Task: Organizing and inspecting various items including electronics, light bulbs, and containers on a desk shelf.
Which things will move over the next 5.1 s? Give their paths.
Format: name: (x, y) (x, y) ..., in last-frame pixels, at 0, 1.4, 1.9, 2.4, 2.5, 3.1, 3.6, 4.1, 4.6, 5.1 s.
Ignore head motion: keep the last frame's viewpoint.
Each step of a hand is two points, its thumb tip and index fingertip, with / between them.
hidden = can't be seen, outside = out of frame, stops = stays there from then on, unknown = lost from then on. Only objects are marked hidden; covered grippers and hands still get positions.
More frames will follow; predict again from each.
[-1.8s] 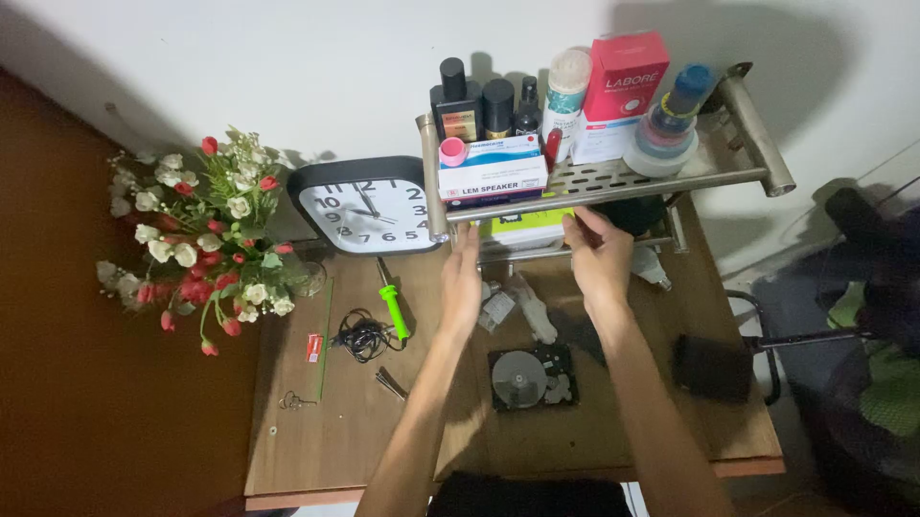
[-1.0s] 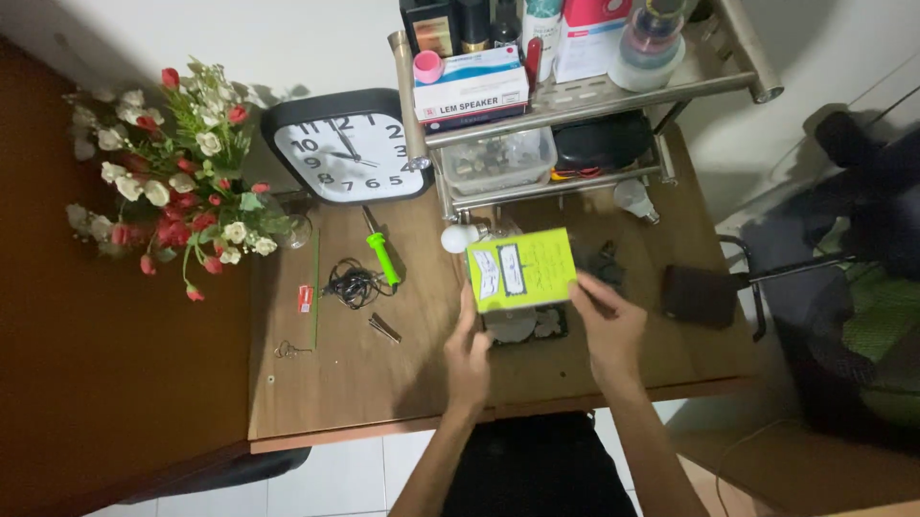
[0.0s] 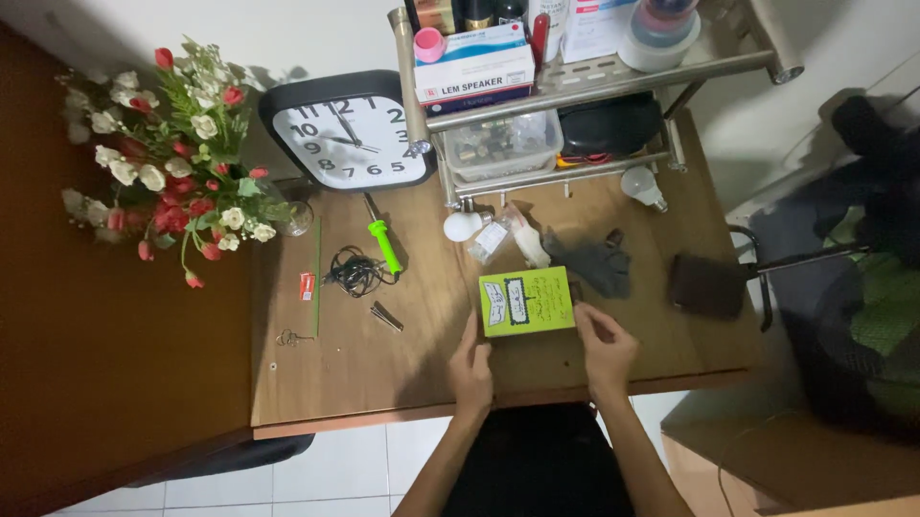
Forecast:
lime green book: (526, 302) (526, 309) (534, 302) (537, 297) (539, 288) (533, 192) (506, 143) stops
left hand: (484, 345)/(471, 310) (483, 330)/(484, 309) (488, 326)/(500, 319) (486, 311)/(498, 304) (486, 304)/(499, 293) (499, 231)/(479, 200) (485, 158)/(473, 148) (489, 149)/(456, 110) (491, 145)/(467, 120) (475, 143)/(462, 134)
right hand: (575, 316)/(577, 305) (574, 306)/(565, 299) (583, 301)/(578, 292) (589, 301)/(576, 298) (591, 296)/(578, 295) (600, 192)/(579, 190) (564, 116)/(555, 117) (557, 116)/(559, 101) (557, 112)/(555, 115) (551, 118)/(547, 117)

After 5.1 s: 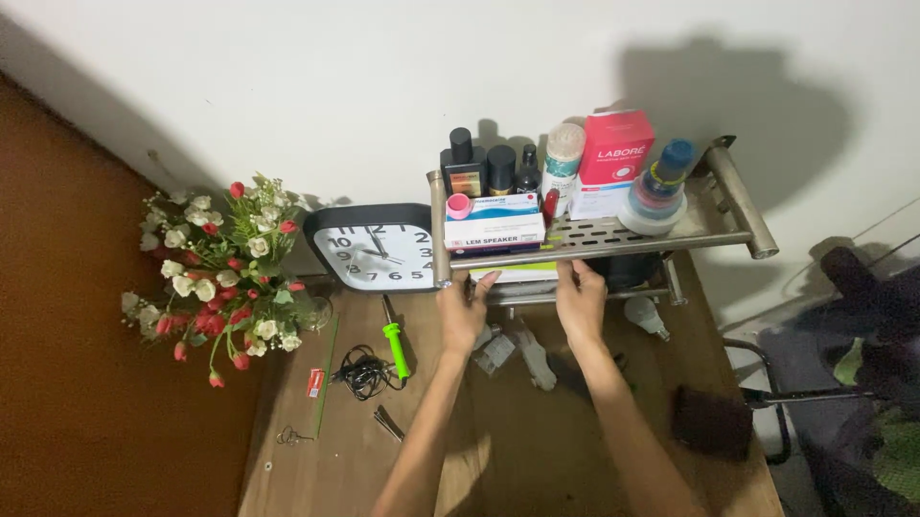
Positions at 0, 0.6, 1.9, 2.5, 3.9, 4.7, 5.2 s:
small clear plastic bag with white label: (494, 350) (494, 350) (494, 350) (494, 350) (514, 374) (529, 392) (527, 397)
left hand: (492, 277)/(481, 266) (495, 273)/(483, 270) (494, 288)/(468, 263) (453, 363)/(457, 358) (484, 386)/(483, 376) (516, 404)/(520, 395) (511, 399)/(515, 388)
right hand: (562, 260)/(558, 256) (570, 257)/(563, 250) (587, 262)/(576, 256) (567, 354)/(552, 360) (528, 389)/(525, 391) (543, 395)/(535, 390) (554, 381)/(551, 365)

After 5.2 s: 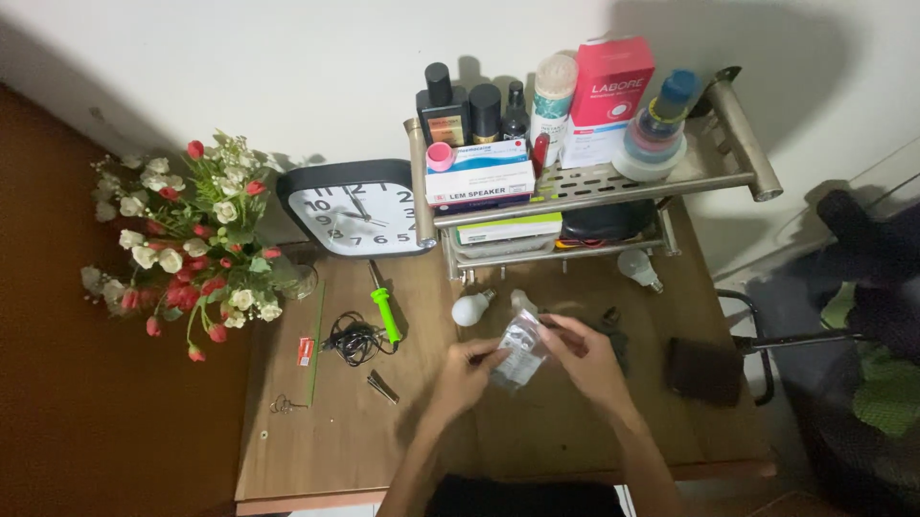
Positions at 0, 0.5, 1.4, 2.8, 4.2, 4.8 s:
small clear plastic bag with white label: (520, 352) (526, 346) (551, 339) (529, 352) (520, 313) (511, 310)
left hand: (504, 355)/(508, 343) (508, 347)/(501, 324) (530, 341)/(522, 297) (533, 350)/(539, 341) (511, 310)/(510, 304) (509, 313)/(507, 306)
right hand: (548, 334)/(544, 319) (550, 335)/(545, 336) (567, 340)/(565, 331) (549, 357)/(539, 324) (533, 312)/(530, 308) (526, 307)/(526, 298)

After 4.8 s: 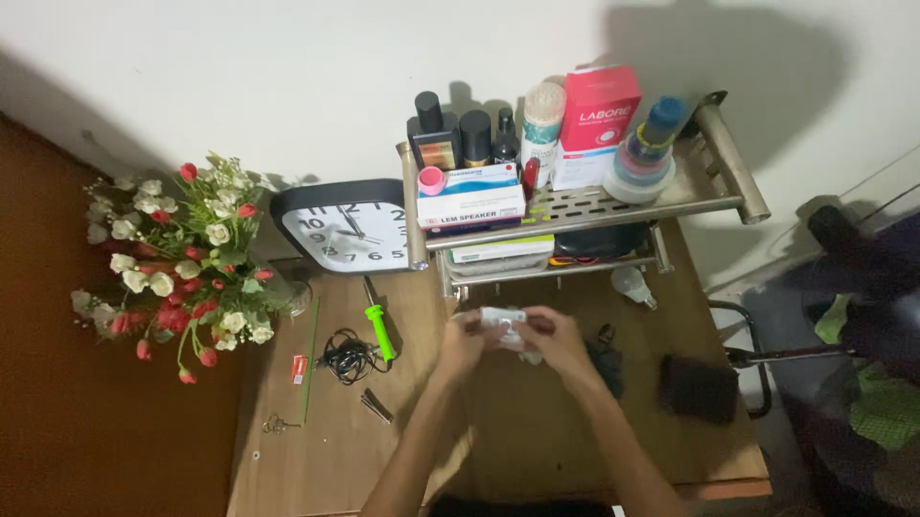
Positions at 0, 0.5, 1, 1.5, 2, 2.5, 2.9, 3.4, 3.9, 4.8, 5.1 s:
small clear plastic bag with white label: (503, 326) (575, 311) (605, 268) (606, 186) (595, 183) (595, 181) (593, 186) (601, 194) (580, 191) stops
left hand: (501, 329)/(499, 322) (574, 314)/(575, 302) (597, 276)/(602, 260) (580, 194)/(587, 174) (562, 198)/(573, 177) (556, 194)/(578, 163) (561, 200)/(573, 184) (579, 209)/(575, 188) (507, 328)/(507, 320) (503, 351)/(497, 335) (522, 340)/(506, 317)
right hand: (517, 324)/(518, 314) (602, 318)/(619, 281) (647, 296)/(637, 265) (626, 189)/(624, 167) (610, 183)/(616, 157) (601, 185)/(607, 156) (607, 200)/(611, 166) (618, 214)/(634, 188) (546, 319)/(553, 307) (524, 362)/(550, 343) (527, 361)/(538, 340)

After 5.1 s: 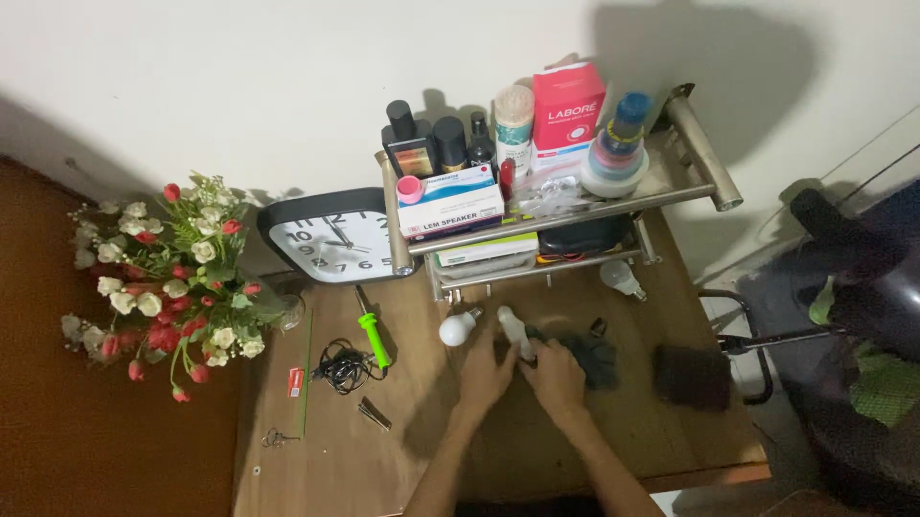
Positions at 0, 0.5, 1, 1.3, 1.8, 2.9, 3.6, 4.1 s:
white oblong remote-like device: (516, 333) (533, 346) (566, 311) (585, 217) (578, 178) (574, 187) (555, 195) (555, 195)
left hand: (515, 344)/(499, 322) (517, 349)/(514, 325) (549, 333)/(540, 297) (552, 248)/(555, 213) (529, 203)/(549, 162) (555, 206)/(556, 199) (502, 272)/(504, 253) (433, 380)/(433, 368)
right hand: (522, 364)/(532, 343) (556, 361)/(558, 353) (606, 333)/(601, 292) (627, 235)/(624, 189) (606, 189)/(605, 151) (602, 192)/(598, 169) (570, 225)/(566, 210) (466, 360)/(458, 344)

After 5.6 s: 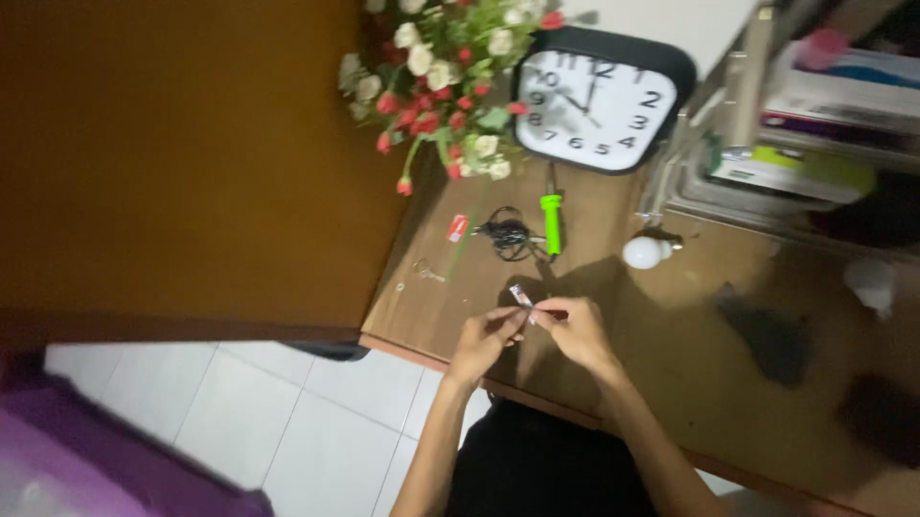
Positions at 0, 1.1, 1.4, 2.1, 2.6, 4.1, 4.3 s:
metal nail clipper: (522, 300) (740, 340) (810, 349) (899, 321) outside outside outside
left hand: (521, 318)/(522, 313) (705, 344)/(704, 336) (735, 339)/(743, 321) (771, 307)/(833, 299) outside (915, 70)/outside (817, 124)/(841, 103)
right hand: (537, 315)/(537, 307) (719, 370)/(733, 356) (758, 367)/(777, 355) (838, 332)/(846, 303) outside outside outside

